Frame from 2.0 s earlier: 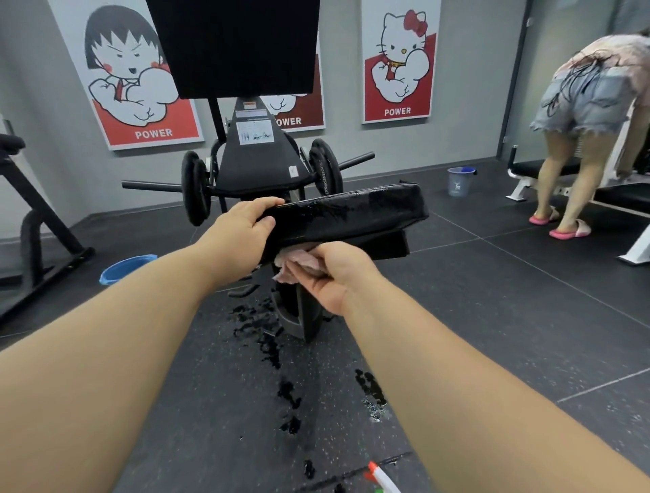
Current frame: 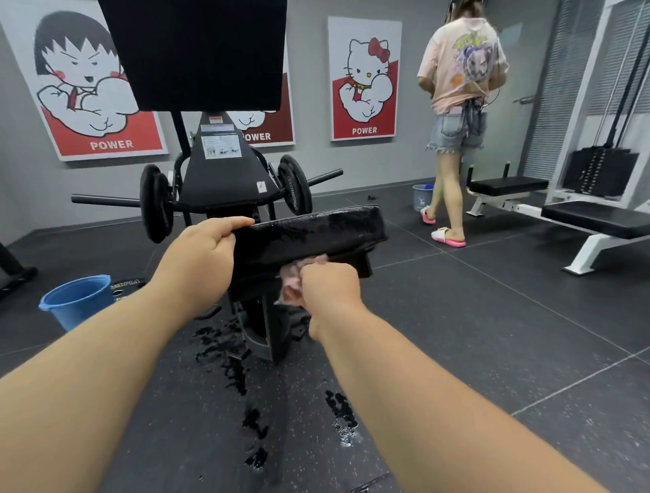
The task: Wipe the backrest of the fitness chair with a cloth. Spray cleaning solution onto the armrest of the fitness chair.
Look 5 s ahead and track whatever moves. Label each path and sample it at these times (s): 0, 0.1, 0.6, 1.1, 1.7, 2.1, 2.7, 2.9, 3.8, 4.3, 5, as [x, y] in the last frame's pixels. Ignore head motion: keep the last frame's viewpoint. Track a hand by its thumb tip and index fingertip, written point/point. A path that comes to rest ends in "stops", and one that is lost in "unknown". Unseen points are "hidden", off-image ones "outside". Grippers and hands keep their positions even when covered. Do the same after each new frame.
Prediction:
pink cleaning cloth: [296, 281] [303, 281] [283, 251] [253, 249] [404, 254] [372, 259] [324, 421] [341, 488] outside [395, 443] [477, 32]
green spray bottle: outside outside outside outside outside outside outside outside outside [553, 274] outside
left hand: [226, 232]/[254, 221] [224, 230]/[252, 219] [224, 232]/[254, 217] [201, 229]/[249, 216] [230, 244]/[252, 216] [228, 248]/[249, 220] [322, 406]/[314, 375] [345, 471]/[342, 473] outside [409, 446]/[401, 432] [494, 25]/[448, 28]
right hand: [300, 264]/[312, 260] [313, 273]/[298, 265] [286, 281]/[276, 249] [269, 275]/[251, 241] [401, 258]/[391, 253] [371, 273]/[365, 264] [333, 427]/[314, 418] [351, 480]/[333, 479] outside [470, 404]/[467, 409] [490, 30]/[474, 41]

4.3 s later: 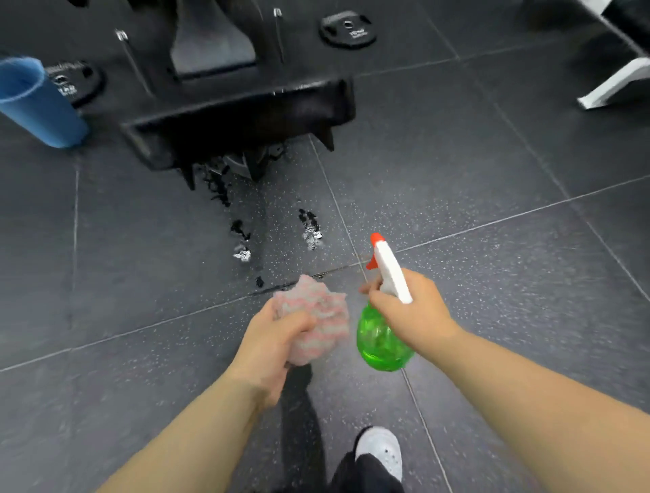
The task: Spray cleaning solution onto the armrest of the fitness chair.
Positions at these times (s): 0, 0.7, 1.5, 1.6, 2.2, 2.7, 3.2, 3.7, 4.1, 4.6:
pink cleaning cloth: [312, 317] outside outside outside [444, 116] [430, 98] [361, 74] [331, 75] [325, 71] [325, 92]
green spray bottle: [384, 323] outside outside outside [453, 17] [415, 29] [357, 20] [341, 36] [339, 42] [333, 62]
left hand: [317, 325]/[320, 307] outside outside outside [442, 121]/[436, 110] [429, 100]/[429, 96] [360, 75]/[357, 72] [329, 76]/[328, 71] [323, 73]/[325, 67] [323, 94]/[324, 89]
right hand: [368, 297]/[367, 296] outside outside outside [417, 52]/[393, 58] [378, 56]/[361, 65] [332, 46]/[328, 45] [316, 57]/[307, 61] [313, 57]/[304, 64] [313, 80]/[311, 80]

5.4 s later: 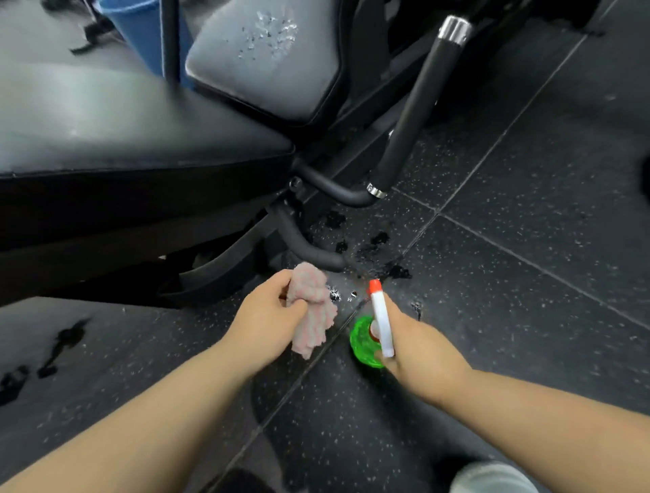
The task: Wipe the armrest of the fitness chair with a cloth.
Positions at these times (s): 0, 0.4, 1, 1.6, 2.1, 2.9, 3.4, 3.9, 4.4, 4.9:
pink cleaning cloth: [311, 307] [344, 231] [299, 152] [294, 136] [303, 161] [249, 194] [235, 191] [234, 180] [257, 189] [236, 217]
left hand: [307, 302]/[318, 288] [336, 226]/[347, 205] [237, 135]/[248, 121] [238, 133]/[249, 120] [239, 134]/[250, 119] [206, 146]/[239, 137] [174, 166]/[204, 130] stops
right hand: [378, 345]/[367, 290] [365, 209]/[353, 229] [296, 162]/[280, 154] [296, 140]/[281, 135] [306, 136]/[286, 151] [251, 194]/[224, 206] [245, 166]/[216, 210] [229, 193]/[205, 177] [256, 181]/[232, 188] [242, 209]/[226, 212]

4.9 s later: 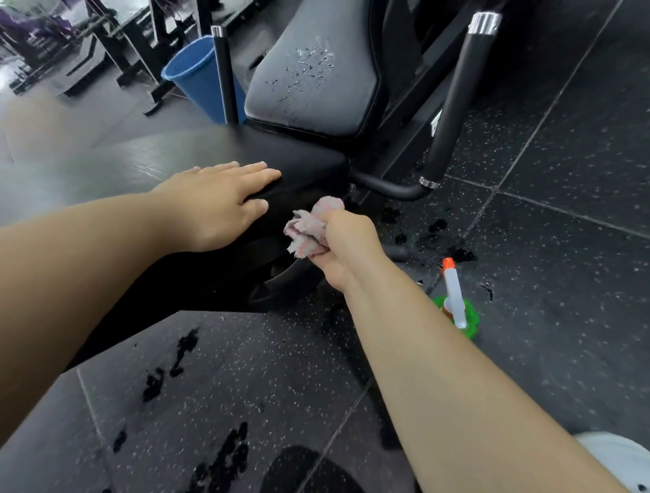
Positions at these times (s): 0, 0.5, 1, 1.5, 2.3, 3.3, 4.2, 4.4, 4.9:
pink cleaning cloth: [311, 230] [310, 232] [308, 212] [270, 229] [278, 229] [201, 269] [170, 272] [163, 269] [189, 249]
left hand: [264, 198]/[278, 165] [265, 198]/[280, 164] [230, 193]/[244, 176] [232, 213]/[243, 182] [171, 211]/[186, 190] [151, 208]/[180, 188] [88, 198]/[130, 196] [58, 220]/[99, 207] [44, 224]/[94, 208]
right hand: [315, 222]/[302, 226] [310, 226]/[292, 217] [285, 230]/[283, 210] [251, 239]/[275, 205] [283, 227]/[273, 218] [204, 274]/[176, 259] [178, 289]/[150, 256] [171, 280]/[139, 246] [205, 260]/[189, 224]

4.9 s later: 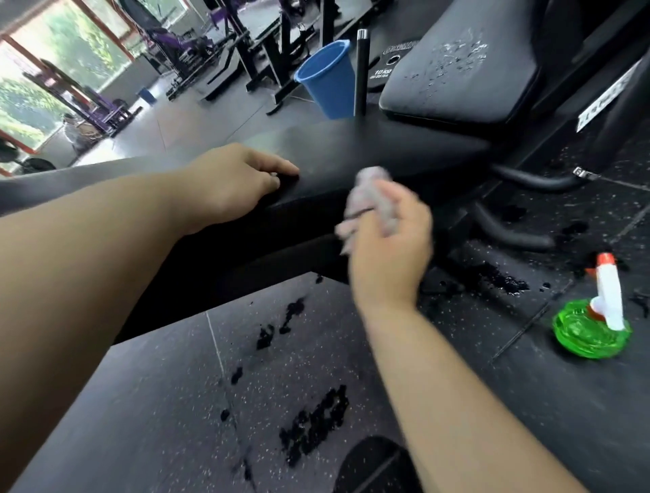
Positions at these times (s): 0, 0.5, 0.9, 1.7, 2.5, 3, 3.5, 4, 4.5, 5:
pink cleaning cloth: [367, 206] [381, 217] [299, 252] [338, 214] [241, 285] [282, 246] [224, 232] [65, 331] [149, 296] [125, 325]
left hand: [275, 176]/[301, 169] [278, 175]/[305, 169] [277, 180]/[306, 175] [204, 190]/[233, 182] [203, 185]/[235, 174] [181, 192]/[231, 180] [225, 249]/[160, 177] [102, 295]/[31, 310] [176, 284]/[149, 277] [150, 312]/[131, 300]
right hand: [377, 218]/[370, 186] [388, 232]/[381, 206] [298, 262]/[286, 235] [335, 217]/[333, 200] [249, 282]/[230, 262] [276, 229]/[267, 226] [215, 214]/[205, 242] [207, 162]/[206, 158] [196, 189]/[174, 195] [204, 197]/[177, 193]

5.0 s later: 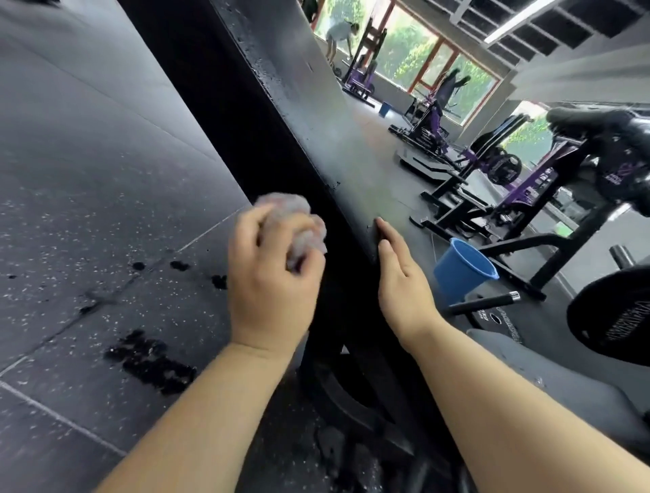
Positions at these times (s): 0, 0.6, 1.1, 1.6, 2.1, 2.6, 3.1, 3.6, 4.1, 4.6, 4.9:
pink cleaning cloth: [292, 226] [273, 138] [311, 175] [308, 230] [255, 157] [245, 77] outside [185, 65] [147, 18] [132, 8] [169, 78]
left hand: [307, 241]/[313, 225] [292, 169]/[305, 155] [320, 194]/[335, 183] [312, 241]/[320, 224] [276, 184]/[285, 176] [256, 99]/[255, 65] outside [199, 69]/[201, 66] [148, 28]/outside outside [176, 68]/[164, 40]
right hand: [384, 240]/[377, 216] [383, 238]/[376, 213] [374, 227]/[363, 214] [302, 89]/[288, 68] [304, 98]/[294, 69] [301, 99]/[292, 72] [272, 5]/[254, 3] [244, 3]/outside outside [241, 0]/outside [248, 23]/outside

